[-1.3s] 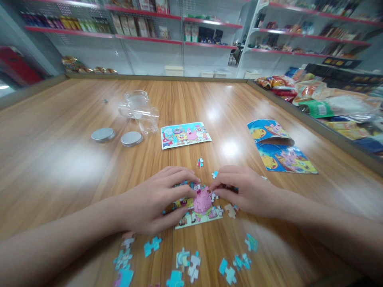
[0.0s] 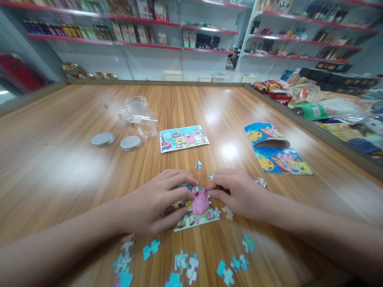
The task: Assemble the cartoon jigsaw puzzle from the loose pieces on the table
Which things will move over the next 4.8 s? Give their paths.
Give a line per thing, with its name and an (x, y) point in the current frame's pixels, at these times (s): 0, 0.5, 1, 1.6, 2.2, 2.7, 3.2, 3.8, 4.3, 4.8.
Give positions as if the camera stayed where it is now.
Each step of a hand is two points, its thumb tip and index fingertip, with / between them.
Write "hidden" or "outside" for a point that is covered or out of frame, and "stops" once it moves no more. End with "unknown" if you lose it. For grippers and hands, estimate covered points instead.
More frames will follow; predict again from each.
pale pink puzzle piece: (127, 242) (127, 242) (127, 242) (127, 242) (139, 222) (177, 207) (212, 194) (216, 201) (215, 205) (214, 205)
left hand: (184, 208)/(195, 203) (184, 209)/(195, 204) (179, 191)/(184, 188) (141, 231)/(125, 225) (134, 221)/(131, 220) (188, 204)/(182, 211) (189, 218)/(201, 208) stops
right hand: (211, 192)/(210, 196) (213, 188)/(212, 192) (215, 196)/(220, 204) (214, 196)/(218, 202) (215, 197)/(219, 203) (209, 209)/(205, 207) (216, 198)/(220, 205) (224, 202)/(229, 207) (220, 204)/(226, 207) (218, 206)/(223, 205)

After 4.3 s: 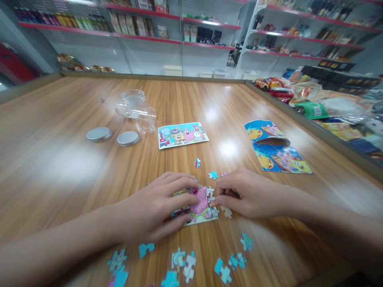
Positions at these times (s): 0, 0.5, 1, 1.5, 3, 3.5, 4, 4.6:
pale pink puzzle piece: (213, 203) (212, 203) (212, 203) (215, 206) (219, 196) (218, 184) (212, 182) (212, 182)
left hand: (187, 215)/(200, 206) (186, 215)/(199, 206) (185, 216)/(199, 207) (186, 215)/(198, 206) (150, 221)/(148, 220) (166, 215)/(154, 213) (183, 206)/(180, 210) (184, 209)/(191, 211)
right hand: (218, 202)/(225, 205) (216, 204)/(222, 203) (216, 205)/(219, 200) (219, 198)/(221, 201) (222, 198)/(228, 198) (225, 187)/(226, 188) (220, 197)/(223, 198) (219, 201)/(222, 201)

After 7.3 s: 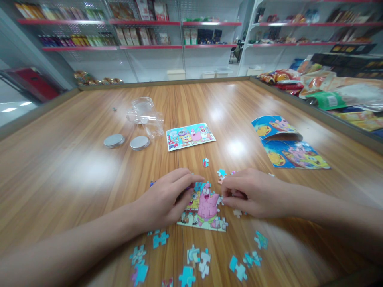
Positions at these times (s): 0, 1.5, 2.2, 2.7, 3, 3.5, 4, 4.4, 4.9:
left hand: (192, 192)/(205, 185) (192, 186)/(197, 185) (194, 188)/(201, 185) (193, 189)/(202, 186) (193, 189)/(200, 186) (194, 190)/(203, 188) (191, 184)/(197, 184) (186, 181)/(194, 186) (188, 185)/(197, 189)

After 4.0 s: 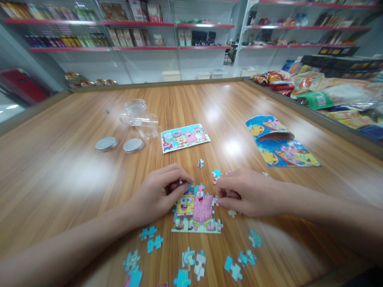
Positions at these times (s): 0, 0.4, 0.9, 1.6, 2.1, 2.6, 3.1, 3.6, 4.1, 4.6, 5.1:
turquoise puzzle piece: (192, 188) (190, 189) (189, 191) (190, 194) (190, 196) (190, 195) (190, 193) (191, 192) (191, 193) hidden hidden
left hand: (186, 185)/(193, 186) (181, 183)/(189, 187) (183, 187)/(192, 190) (184, 190)/(194, 195) (185, 192)/(197, 195) (184, 191)/(195, 193) (186, 199)/(196, 191) (184, 198)/(196, 191) (185, 198)/(194, 190) (192, 208)/(200, 209) (193, 208)/(199, 212)
right hand: (224, 201)/(227, 202) (225, 201)/(227, 203) (226, 202)/(228, 203) (227, 201)/(228, 203) (226, 200)/(229, 202) (226, 199)/(229, 202) (226, 199)/(229, 202) (227, 200)/(228, 202) (226, 200)/(229, 202) (208, 219)/(208, 216) (204, 221)/(208, 212)

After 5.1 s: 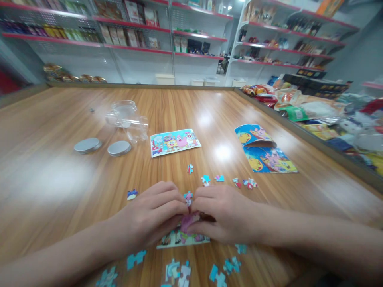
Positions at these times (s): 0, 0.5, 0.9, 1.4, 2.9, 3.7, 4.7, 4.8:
pale pink puzzle piece: (206, 186) (206, 186) (206, 186) (206, 186) (206, 186) (212, 181) (216, 185) (213, 186)
left hand: (180, 215)/(186, 219) (177, 215)/(195, 216) (178, 214)/(188, 223) stops
right hand: (191, 229)/(196, 219) (218, 179)/(216, 178) (187, 230)/(194, 218) (200, 199)/(198, 195) (233, 221)/(233, 212) (217, 184)/(215, 182) (218, 188)/(218, 187) (216, 189)/(212, 188)

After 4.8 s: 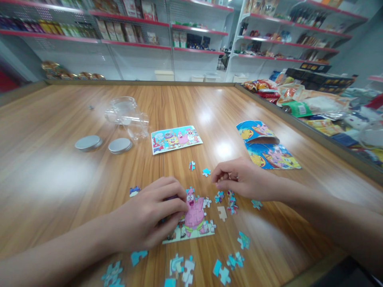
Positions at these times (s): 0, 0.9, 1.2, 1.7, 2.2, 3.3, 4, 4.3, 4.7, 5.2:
pale pink puzzle piece: (215, 183) (214, 185) (211, 185) (209, 198) (206, 198) (208, 196) (196, 194) (199, 192) (200, 192) (197, 195)
right hand: (218, 186)/(214, 185) (216, 181)/(209, 183) (214, 183)/(209, 185) (210, 193)/(204, 196) (210, 199)/(203, 201) (209, 192)/(203, 192) (203, 196)/(192, 193) (203, 192)/(196, 185) (203, 192)/(199, 191) (199, 192)/(194, 194)

